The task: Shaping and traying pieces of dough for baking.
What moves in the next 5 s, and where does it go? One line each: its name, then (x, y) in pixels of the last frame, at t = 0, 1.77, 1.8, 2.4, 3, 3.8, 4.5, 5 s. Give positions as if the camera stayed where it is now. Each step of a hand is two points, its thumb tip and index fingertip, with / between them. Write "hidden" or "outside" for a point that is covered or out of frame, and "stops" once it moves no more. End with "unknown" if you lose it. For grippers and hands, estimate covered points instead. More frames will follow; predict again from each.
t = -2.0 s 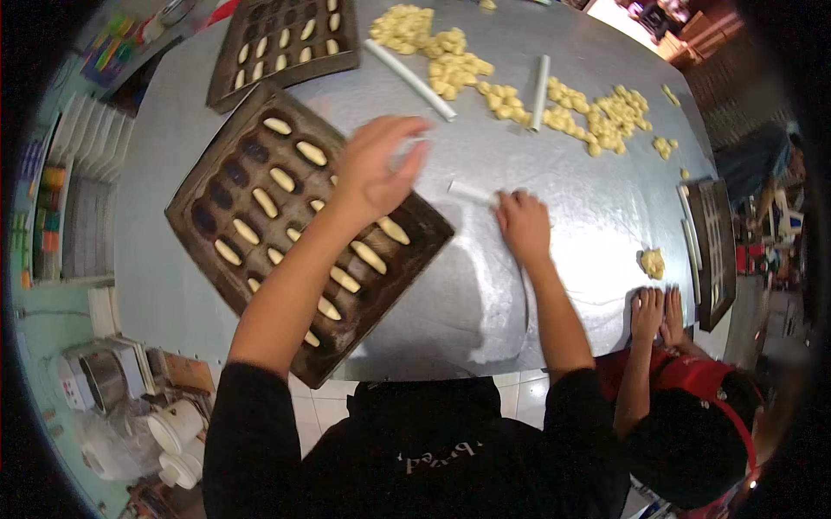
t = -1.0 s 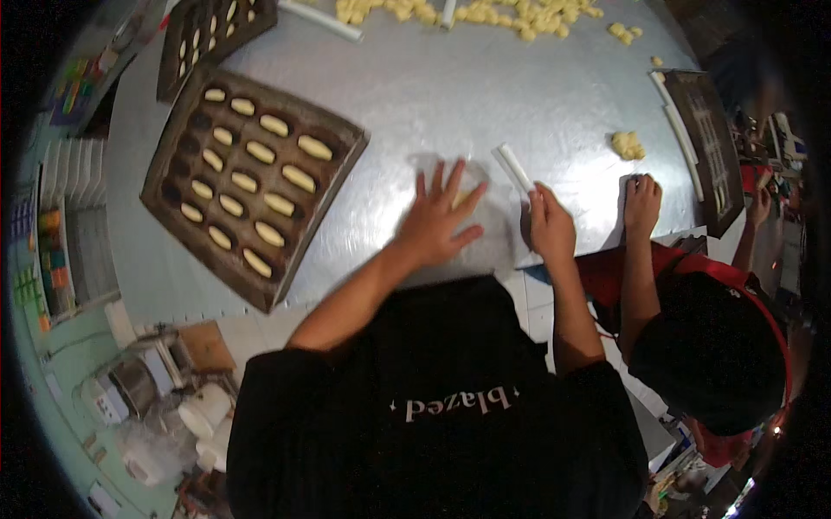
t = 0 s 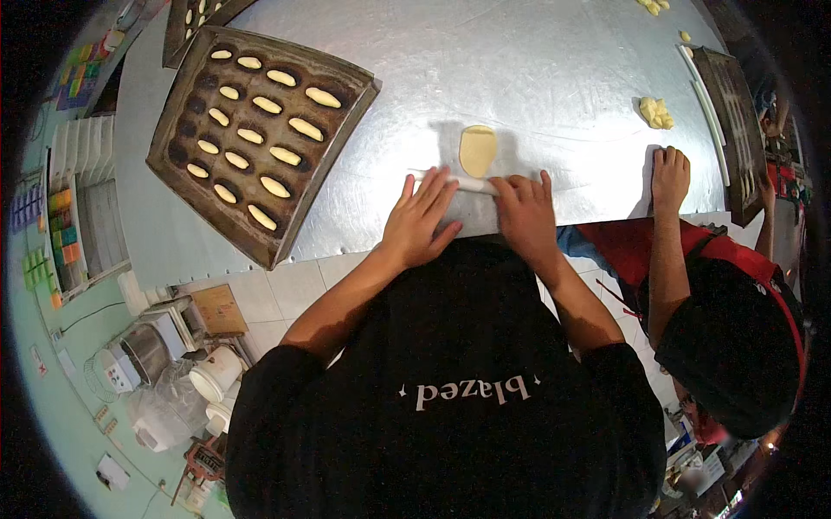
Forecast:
white rolling pin: (474, 186) (537, 23) (537, 23) (537, 23) (537, 23) (515, 104) (551, 89) (493, 126)
piece of yellow dough: (478, 151) (468, 143) (471, 147) (165, 34) (205, 78) stops
piece of yellow dough: hidden hidden hidden hidden hidden outside (501, 152) (492, 157)
left hand: (455, 214)/(448, 172) (337, 278)/(322, 249) (317, 279)/(296, 253) (231, 214)/(210, 216) (233, 216)/(211, 216) outside (509, 192)/(500, 131) (480, 125)/(470, 91)
right hand: (500, 192)/(504, 165) (467, 145)/(464, 121) (481, 152)/(474, 131) (171, 51)/(171, 41) (254, 45)/(252, 35) (525, 131)/(537, 114) (555, 128)/(563, 117) (493, 117)/(526, 81)

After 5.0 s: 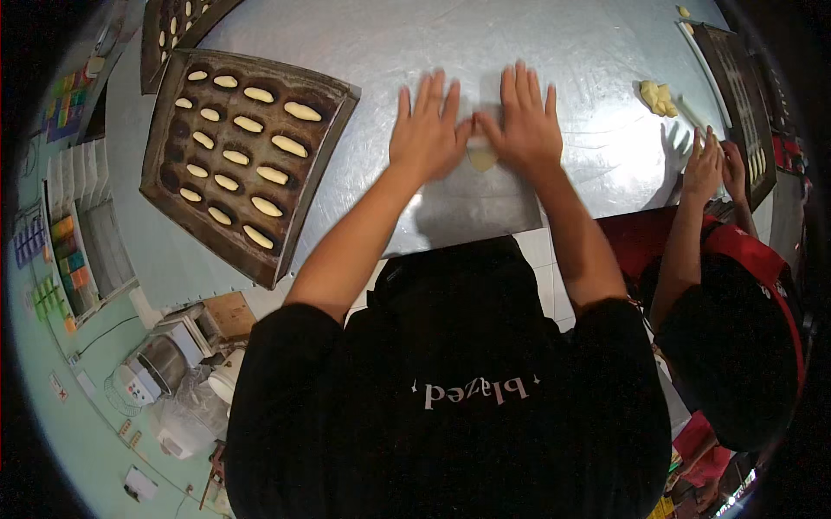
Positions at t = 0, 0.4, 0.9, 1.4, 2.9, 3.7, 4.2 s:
white rolling pin: (479, 123) (479, 163) (515, 63) stops
piece of yellow dough: (482, 153) (481, 135) (484, 143) hidden (464, 169) (188, 123) (179, 132)
left hand: (466, 121)/(453, 86) (468, 181)/(460, 140) (478, 114)/(477, 99) (502, 175)/(488, 109) (208, 262)/(194, 257) (236, 229)/(213, 234) (224, 239)/(204, 241)
right hand: (479, 111)/(511, 69) (489, 171)/(498, 135) (494, 108)/(490, 99) (476, 128)/(498, 91) (491, 170)/(474, 152) (196, 121)/(195, 108) (347, 23)/outside

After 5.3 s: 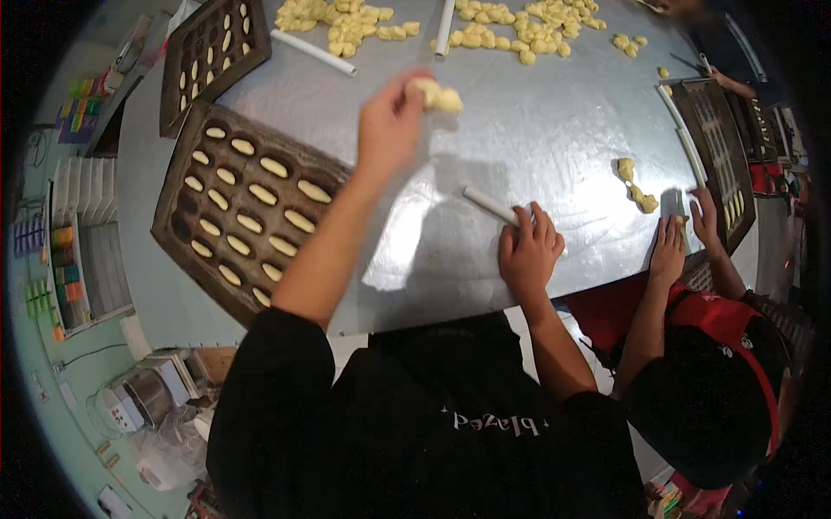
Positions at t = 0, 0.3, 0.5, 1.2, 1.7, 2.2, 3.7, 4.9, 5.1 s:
white rolling pin: (510, 218) (506, 201) (438, 199) (517, 174) (456, 259) (457, 268) (563, 113) stops
piece of yellow dough: (432, 95) (433, 205) (432, 216) (446, 237) (456, 251) (456, 248) (439, 276) (263, 244) (118, 202)
left hand: (420, 94)/(430, 84) (422, 203)/(429, 190) (420, 209)/(428, 196) (466, 270)/(469, 234) (444, 259)/(443, 226) (450, 293)/(440, 252) (421, 319)/(422, 283) (231, 307)/(214, 307) (239, 297)/(221, 297)
right hand: (509, 230)/(519, 208) (512, 219)/(519, 200) (452, 223)/(457, 202) (510, 208)/(511, 195) (457, 258)/(475, 214) (468, 279)/(479, 245) (423, 273)/(455, 234) (290, 229)/(275, 220) (135, 204)/(124, 195)

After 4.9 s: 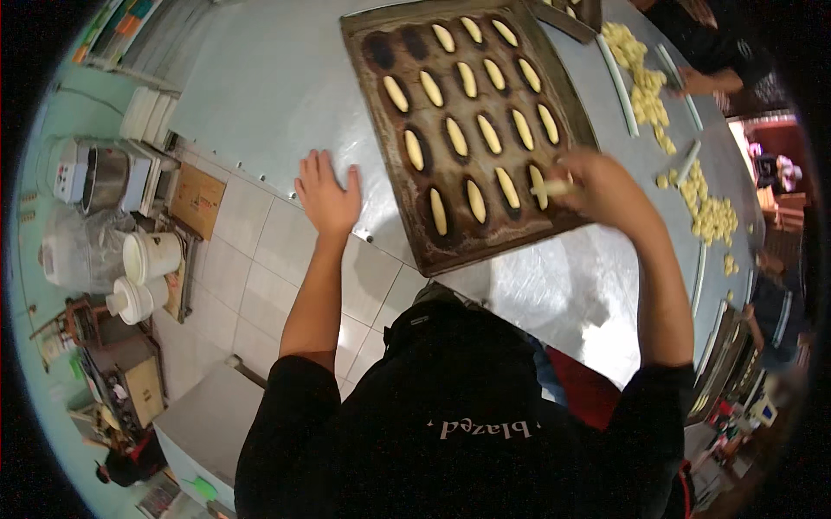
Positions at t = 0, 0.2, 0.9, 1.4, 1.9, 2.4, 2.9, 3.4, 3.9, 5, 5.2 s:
white rolling pin: (700, 279) (700, 279) (700, 279) (700, 279) (633, 311) (640, 325) (629, 329) (636, 317) (634, 320) (599, 321) (627, 285)
piece of yellow dough: (554, 188) outside (425, 45) stops
piece of yellow dough: (662, 182) (662, 182) (662, 182) (662, 182) (651, 175) hidden hidden hidden (606, 312) (602, 300) (602, 301)
left hand: (352, 172)/(329, 153) (366, 169)/(342, 150) (367, 176)/(343, 153) (332, 152)/(316, 138) (647, 183)/(649, 169) (580, 318)/(601, 304) (596, 311)/(619, 301) (583, 308)/(606, 298) (600, 325)/(611, 308) (570, 322)/(589, 298) (575, 313)/(591, 299)
right hand: (565, 197)/(559, 176) outside (424, 55)/(433, 45) (641, 187)/(657, 179) (615, 327)/(617, 324) (613, 345)/(617, 335) (609, 343)/(618, 334) (616, 333)/(624, 324) (614, 336)/(623, 326) (579, 325)/(603, 308) (615, 315)/(622, 299)

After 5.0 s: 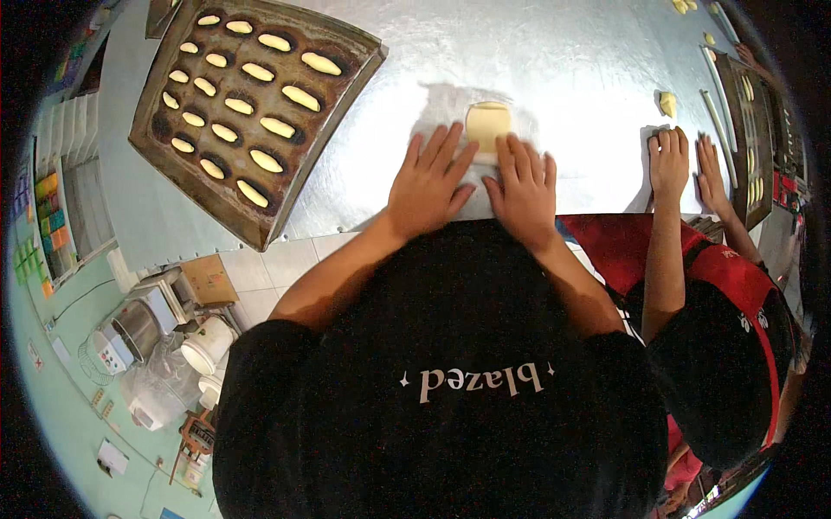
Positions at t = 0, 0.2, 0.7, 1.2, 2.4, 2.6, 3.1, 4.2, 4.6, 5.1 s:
white rolling pin: (484, 158) (511, 88) outside stops
piece of yellow dough: (488, 127) (489, 129) (490, 138) hidden (469, 153) (451, 143) hidden (154, 153) stops
left hand: (470, 177)/(470, 137) (465, 165)/(471, 137) (481, 136)/(485, 124) (482, 195)/(483, 131) (297, 268)/(284, 250) (204, 209)/(189, 208) (226, 183)/(203, 187) (229, 183)/(206, 187) (218, 189)/(198, 189) (275, 212)/(249, 189)
right hand: (493, 170)/(508, 133) (540, 129)/(532, 107) (500, 136)/(496, 124) (468, 165)/(498, 124) (481, 132)/(476, 109) (495, 138)/(475, 122) unknown

